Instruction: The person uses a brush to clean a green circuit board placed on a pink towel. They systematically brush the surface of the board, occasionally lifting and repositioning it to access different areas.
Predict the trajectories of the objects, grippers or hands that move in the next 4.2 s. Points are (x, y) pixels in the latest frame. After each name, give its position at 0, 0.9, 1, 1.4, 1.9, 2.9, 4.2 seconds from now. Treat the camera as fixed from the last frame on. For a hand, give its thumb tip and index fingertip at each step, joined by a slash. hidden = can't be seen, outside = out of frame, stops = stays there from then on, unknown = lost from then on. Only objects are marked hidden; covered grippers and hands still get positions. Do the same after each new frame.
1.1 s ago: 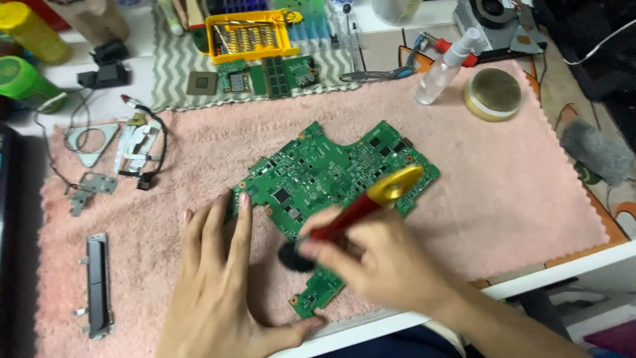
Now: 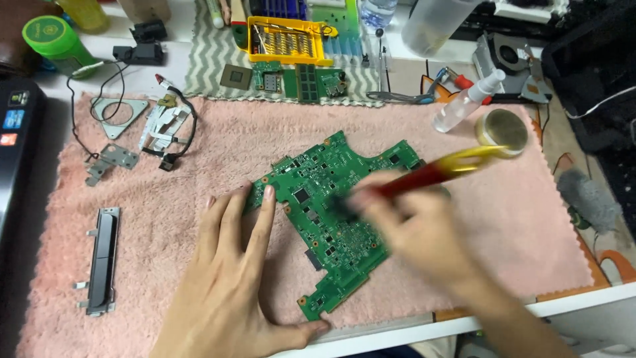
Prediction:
red and yellow handled brush: (412, 181) (445, 155) (424, 152) (498, 156) (508, 151) (365, 184) (507, 133)
left hand: (327, 333)/(271, 191) (309, 299)/(269, 185) (315, 295)/(267, 184) (331, 324)/(268, 177) (330, 343)/(257, 185) (332, 350)/(256, 203) (298, 289)/(237, 204)
right hand: (361, 200)/(355, 190) (388, 173)/(382, 161) (383, 170)/(377, 166) (448, 160)/(436, 174) (462, 156)/(446, 162) (324, 206)/(321, 198) (443, 142)/(439, 154)

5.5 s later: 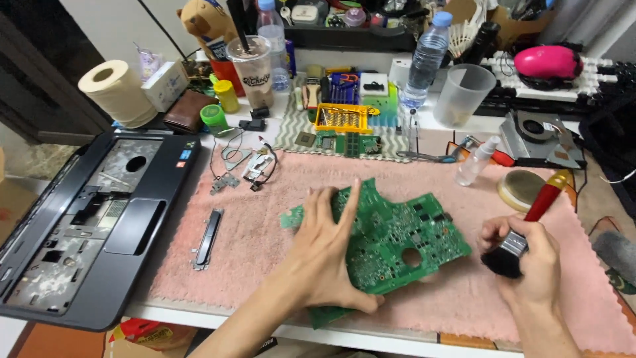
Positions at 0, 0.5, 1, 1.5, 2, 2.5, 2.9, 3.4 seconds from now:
green circuit board: (376, 244) (379, 225) (386, 227) (389, 206) (345, 216) (387, 243) (398, 242) (385, 248)
red and yellow handled brush: (529, 221) (517, 242) (529, 249) (536, 249) (471, 257) (530, 252) (556, 266) (537, 262)
left hand: (383, 310)/(357, 180) (387, 297)/(334, 164) (389, 301)/(339, 165) (385, 279)/(326, 140) (344, 255)/(374, 218) (354, 331)/(386, 305) (305, 220)/(333, 223) (296, 205)/(345, 215)
right hand: (513, 223)/(506, 234) (513, 234)/(497, 259) (525, 242)/(514, 269) (528, 242)/(514, 266) (455, 251)/(422, 266) (467, 275)/(481, 262) (494, 266)/(523, 262) (477, 271)/(501, 270)

